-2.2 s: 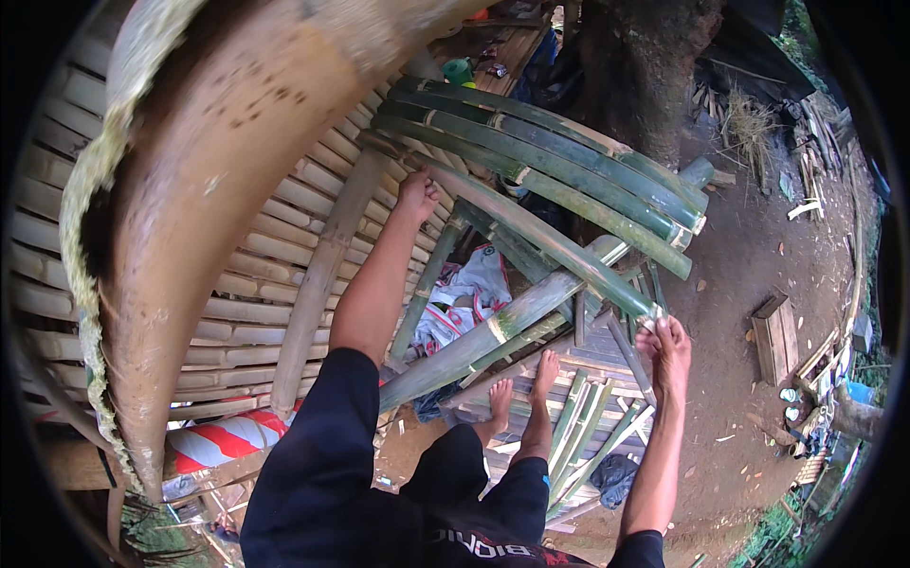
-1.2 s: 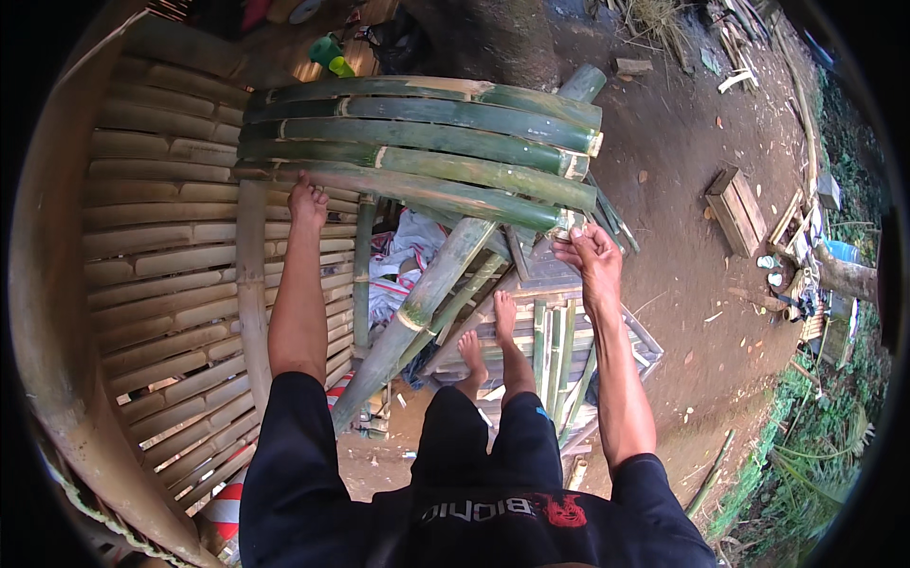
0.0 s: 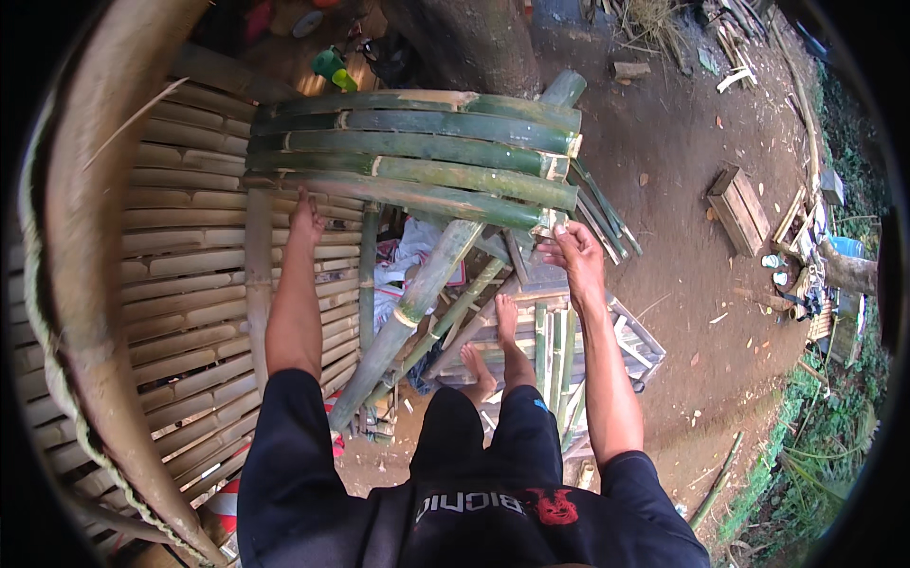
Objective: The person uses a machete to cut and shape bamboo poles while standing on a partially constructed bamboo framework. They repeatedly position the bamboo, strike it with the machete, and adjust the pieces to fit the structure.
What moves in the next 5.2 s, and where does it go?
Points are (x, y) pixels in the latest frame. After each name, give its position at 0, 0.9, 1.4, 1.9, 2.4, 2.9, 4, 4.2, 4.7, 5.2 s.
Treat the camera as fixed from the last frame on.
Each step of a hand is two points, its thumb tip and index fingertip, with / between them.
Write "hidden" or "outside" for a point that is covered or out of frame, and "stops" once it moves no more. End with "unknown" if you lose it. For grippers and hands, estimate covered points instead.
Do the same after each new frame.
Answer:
green split bamboo slat: (409, 195) (397, 176) (397, 176) (397, 176) (410, 187) stops
left hand: (303, 193)/(311, 199) (454, 399)/(461, 390) (452, 415)/(453, 406) (381, 300)/(382, 294) (346, 171)/(346, 169) stops
right hand: (563, 228)/(561, 230) (463, 405)/(462, 408) (465, 405)/(465, 410) (586, 247)/(594, 234) (562, 211)/(554, 213) (570, 216)/(554, 216) stops

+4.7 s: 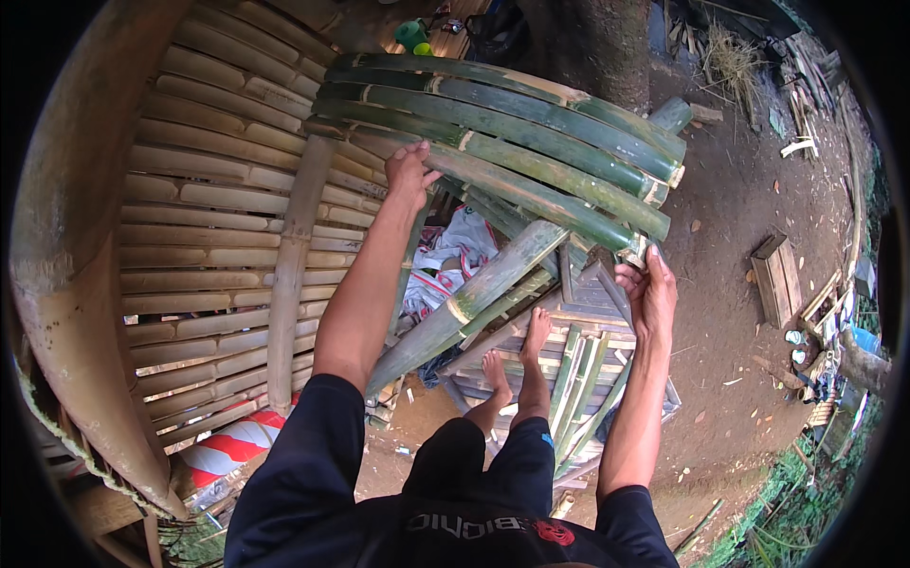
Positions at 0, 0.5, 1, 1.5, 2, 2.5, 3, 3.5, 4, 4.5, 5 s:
hatchet with wooden handle: (566, 270) (566, 270) (566, 270) (566, 270) (566, 270) (566, 270) (566, 270) (566, 270) (566, 270) (565, 251) (573, 323)
small metal nail: hidden hidden hidden hidden hidden hidden hidden hidden hidden (430, 278) (483, 235)
left hand: (427, 141)/(424, 142) (429, 143)/(425, 144) (428, 143)/(425, 143) (425, 142)/(422, 142) (422, 141)/(419, 142) (422, 142)/(418, 143) (422, 142)/(420, 143) (407, 190)/(409, 188) (434, 271)/(433, 269) (434, 279)/(428, 278) (467, 272)/(463, 264)
right hand: (655, 248)/(636, 246) (654, 251)/(637, 246) (655, 252)/(638, 249) (654, 249)/(636, 248) (652, 250)/(632, 247) (653, 250)/(632, 247) (653, 250)/(632, 248) (658, 249)/(635, 244) (566, 356)/(566, 357) (557, 262)/(568, 257) (561, 339)/(570, 342)

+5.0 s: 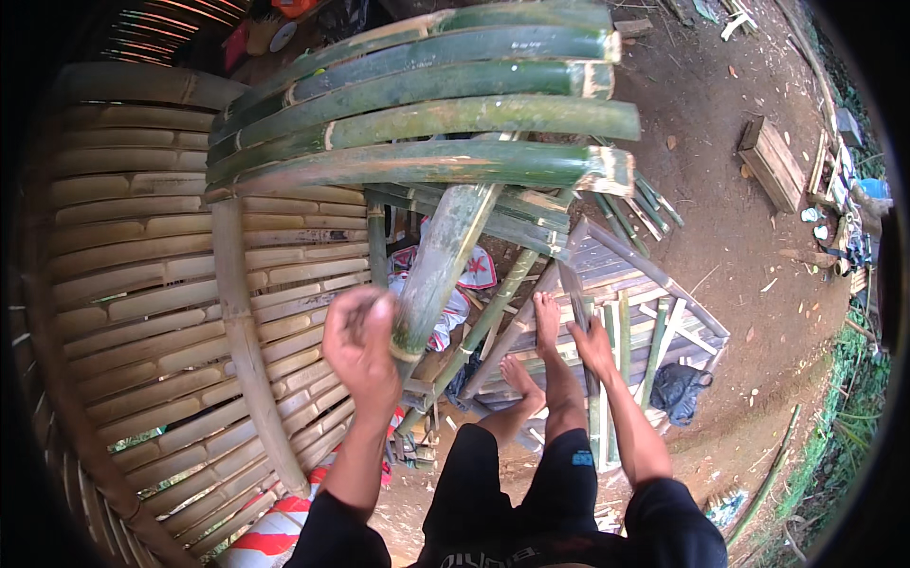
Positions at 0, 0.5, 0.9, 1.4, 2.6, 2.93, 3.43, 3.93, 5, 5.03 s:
green split bamboo slat: (405, 162) (387, 160) (381, 162) (366, 161) (361, 163) (356, 161) (346, 165) (358, 166) hidden hidden
hatchet with wooden handle: (576, 301) (692, 436) (862, 289) (618, 104) (527, 103) (583, 94) (513, 153) (553, 170) (498, 250) (495, 244)
small metal nail: (393, 237) (444, 150) (451, 162) (462, 163) (477, 160) hidden hidden hidden hidden hidden
left hand: (384, 295)/(378, 286) (471, 144)/(471, 138) (473, 155)/(474, 146) (478, 159)/(480, 148) (478, 162)/(482, 145) (463, 160)/(452, 117) (454, 189)/(417, 114) (452, 190)/(416, 115) unknown
right hand: (572, 322)/(585, 321) (637, 407)/(640, 410) (668, 340)/(672, 323) (597, 226)/(609, 175) (543, 214)/(572, 195) (592, 237)/(610, 216) (577, 266)/(594, 241) (583, 269)/(601, 249) (570, 289)/(591, 273) (570, 287)/(590, 271)

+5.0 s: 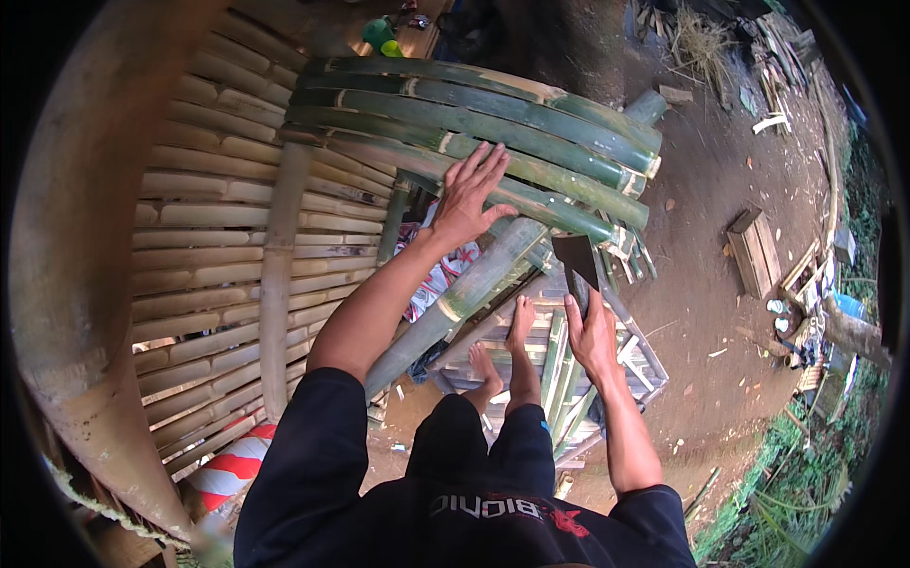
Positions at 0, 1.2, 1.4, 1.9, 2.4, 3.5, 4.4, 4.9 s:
green split bamboo slat: hidden (443, 167) (446, 167) (444, 165) (443, 163) (436, 174) (459, 211) (459, 211)
hatchet with wooden handle: (579, 277) (591, 226) (576, 224) (600, 213) (575, 215) (591, 270) (606, 488) (626, 464)
right hand: (571, 299)/(584, 292) (580, 253)/(594, 238) (576, 255)/(591, 246) (582, 242)/(597, 228) (568, 242)/(585, 240) (576, 294)/(587, 286) (590, 513)/(594, 523) (615, 483)/(621, 494)

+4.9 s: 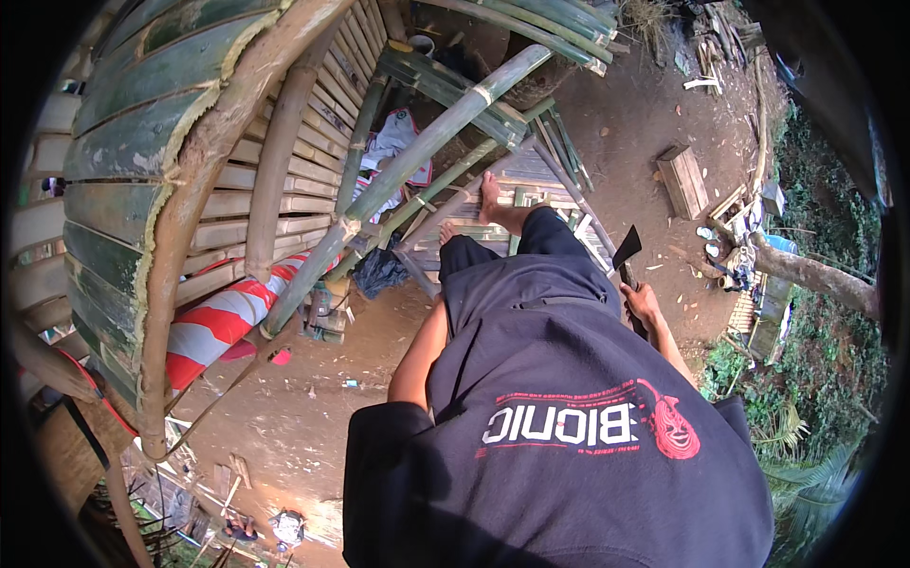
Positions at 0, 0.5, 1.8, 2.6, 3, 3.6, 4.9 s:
hatchet with wooden handle: (626, 264) (626, 280) (584, 281) (593, 270) (598, 270) (611, 201) (541, 44)
left hand: (457, 266)/(460, 258) (471, 225)/(473, 219) (438, 302)/(440, 297) (430, 314)/(432, 309) (397, 330)/(402, 331) (557, 189)/(558, 198) (443, 41)/(441, 44)
right hand: (621, 285)/(628, 299) (623, 302)/(630, 314) (584, 312)/(588, 315) (596, 316)/(600, 317) (598, 306)/(603, 307) (600, 224)/(601, 235) (524, 65)/(529, 74)

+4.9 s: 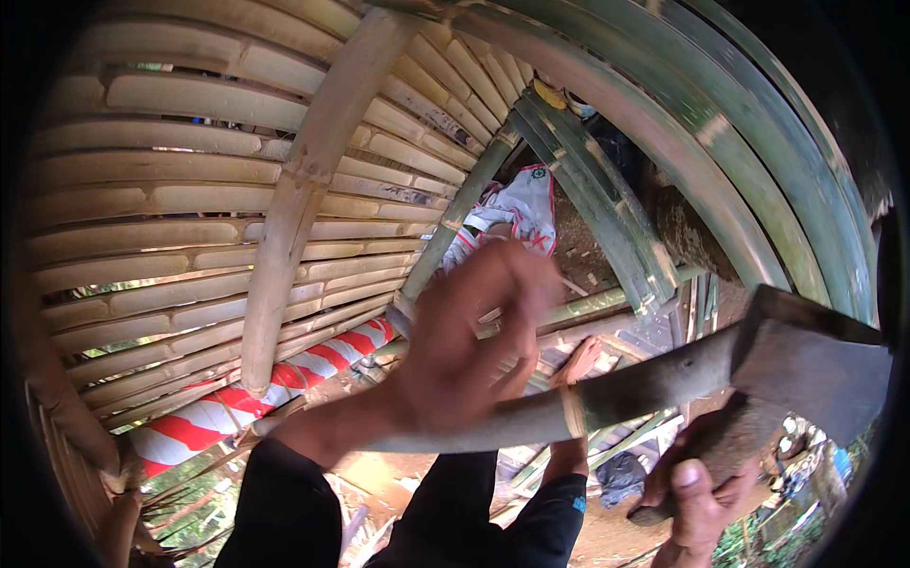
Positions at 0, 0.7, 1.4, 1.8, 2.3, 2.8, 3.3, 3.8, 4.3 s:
green split bamboo slat: (647, 135) (647, 135) (571, 58) (464, 13) (618, 97) (549, 49) (532, 44) (495, 29) (499, 27)
hatchet with wooden handle: (768, 390) (708, 45) outside (414, 12) (406, 2) outside outside outside outside
left hand: (535, 297)/(532, 290) outside outside (352, 0)/outside outside outside outside outside outside
right hand: (682, 464)/(691, 430) (664, 110)/(680, 159) outside outside outside/(384, 6) outside/(466, 5) outside/(459, 7) outside outside

